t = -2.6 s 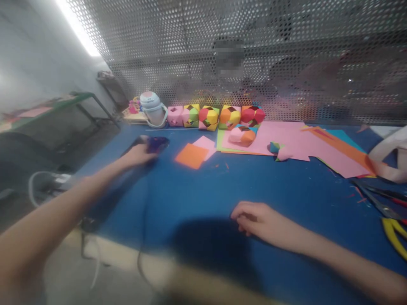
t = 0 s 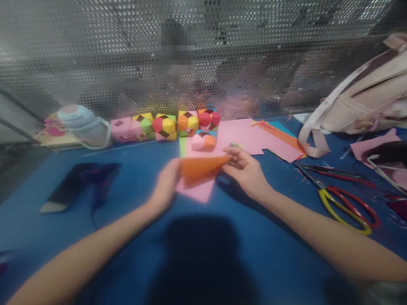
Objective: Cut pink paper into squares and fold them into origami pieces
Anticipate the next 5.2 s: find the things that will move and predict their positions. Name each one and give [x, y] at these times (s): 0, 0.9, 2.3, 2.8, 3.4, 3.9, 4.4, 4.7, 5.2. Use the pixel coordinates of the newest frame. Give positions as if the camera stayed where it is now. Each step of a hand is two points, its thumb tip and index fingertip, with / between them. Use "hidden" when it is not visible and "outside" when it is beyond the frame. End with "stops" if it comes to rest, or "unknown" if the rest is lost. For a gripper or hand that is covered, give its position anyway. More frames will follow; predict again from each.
orange paper square: [202, 169] [204, 182] [206, 193] [207, 193] stops
right hand: [222, 168]/[222, 153] [218, 179]/[212, 172] [218, 194]/[220, 199] [219, 194]/[222, 200] [218, 194]/[223, 201] [220, 195]/[225, 203] [220, 200]/[226, 205] [222, 205]/[223, 208] [225, 207]/[225, 209]

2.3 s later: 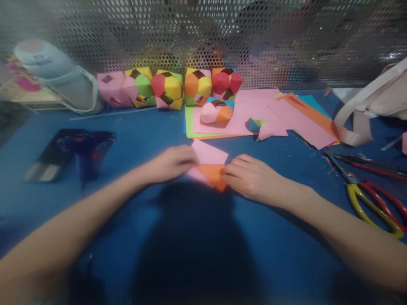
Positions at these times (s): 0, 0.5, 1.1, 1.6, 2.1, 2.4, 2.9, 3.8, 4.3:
right hand: [227, 178]/[227, 183] [228, 178]/[229, 183] [227, 178]/[231, 185] [229, 179]/[233, 188] [229, 184]/[233, 190] [229, 190]/[230, 192] [232, 192]/[232, 194] [224, 182]/[213, 169] [255, 178]/[248, 177]

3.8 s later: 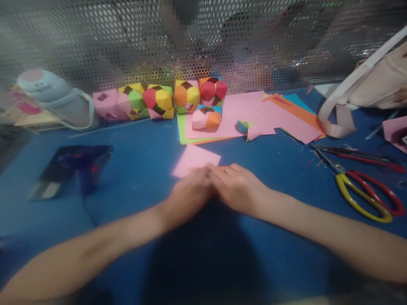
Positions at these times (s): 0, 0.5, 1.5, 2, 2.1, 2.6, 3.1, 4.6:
orange paper square: [211, 177] [212, 177] [212, 174] [210, 169] [210, 169] [209, 171] [201, 177] [198, 176]
left hand: [211, 185]/[214, 183] [208, 186]/[197, 192] [199, 170]/[202, 172] [196, 160]/[196, 158] [196, 161]/[196, 160] [190, 162]/[195, 165] [186, 161]/[193, 163] [183, 161]/[192, 163]
right hand: [219, 184]/[208, 172] [248, 178]/[242, 177] [220, 163]/[215, 161] [221, 168]/[211, 151] [221, 167]/[212, 151] [219, 162]/[217, 163] [211, 181]/[207, 184] [205, 190]/[204, 188]

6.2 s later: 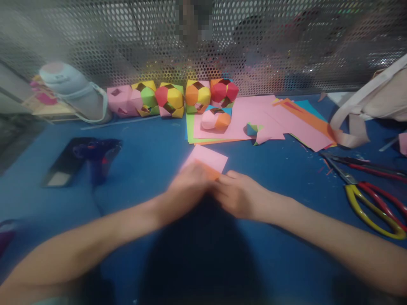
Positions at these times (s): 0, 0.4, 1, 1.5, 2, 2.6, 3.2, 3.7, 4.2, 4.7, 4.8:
orange paper square: [213, 174] [211, 178] [217, 179] [218, 180] [221, 181] [212, 181] [213, 179] [209, 174] [215, 168] stops
left hand: [202, 179]/[198, 182] [204, 174]/[205, 179] [207, 182]/[208, 190] [206, 183]/[208, 186] [205, 182]/[215, 181] [205, 179]/[206, 171] [200, 175]/[195, 172] [192, 163]/[202, 152] [200, 168]/[208, 158] [203, 165]/[205, 164] [202, 164]/[205, 163]
right hand: [218, 194]/[215, 198] [217, 195]/[215, 197] [228, 182]/[222, 187] [240, 181]/[235, 186] [235, 179]/[228, 184] [222, 178]/[211, 172] [248, 192]/[243, 196] [224, 172]/[220, 172] [233, 155]/[225, 160] [230, 158]/[223, 156] [229, 159]/[224, 155]

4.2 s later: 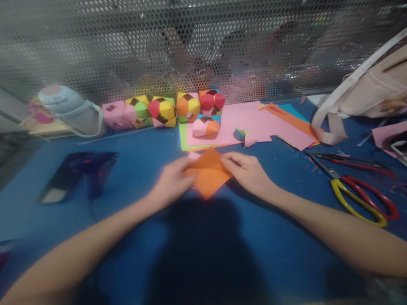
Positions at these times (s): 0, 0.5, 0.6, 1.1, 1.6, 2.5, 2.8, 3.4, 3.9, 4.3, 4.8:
orange paper square: [208, 173] [210, 173] [208, 171] [206, 175] [208, 182] [214, 195] [214, 200] [210, 197] stops
left hand: [194, 174]/[201, 165] [196, 171]/[199, 170] [195, 170]/[198, 169] [200, 173]/[201, 162] [200, 175]/[202, 164] [207, 181]/[213, 183] [210, 184]/[214, 190] [207, 181]/[210, 187] [208, 183]/[205, 192] [206, 181]/[212, 186] [209, 185]/[212, 188]
right hand: [223, 160]/[216, 165] [220, 163]/[214, 162] [220, 164]/[215, 160] [216, 167]/[217, 154] [217, 169]/[212, 155] [214, 173]/[213, 175] [211, 179]/[208, 186] [212, 179]/[208, 184] [212, 180]/[209, 185] [215, 180]/[206, 184] [215, 185]/[209, 190]

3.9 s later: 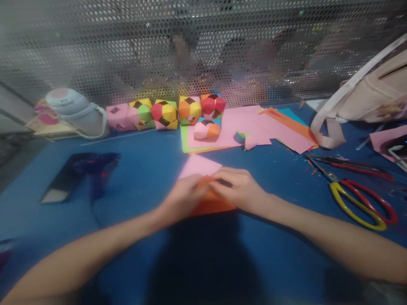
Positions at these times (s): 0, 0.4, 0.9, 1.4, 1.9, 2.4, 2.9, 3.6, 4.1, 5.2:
orange paper square: [211, 199] [209, 195] [210, 197] [208, 192] [211, 192] [210, 194] [207, 187] [209, 195] [209, 196] [210, 191]
left hand: [209, 184]/[206, 193] [207, 183]/[212, 188] [210, 186]/[212, 189] [207, 184]/[213, 182] [208, 181]/[216, 183] [210, 182]/[214, 181] [205, 177]/[209, 174] [208, 181]/[211, 183] [206, 182]/[212, 182] [200, 187]/[212, 175]
right hand: [213, 181]/[210, 186] [216, 181]/[207, 186] [216, 187]/[209, 191] [214, 180]/[209, 181] [214, 180]/[210, 184] [213, 180]/[208, 180] [213, 179]/[213, 176] [217, 178]/[214, 177] [218, 180]/[214, 180] [218, 176]/[212, 176]

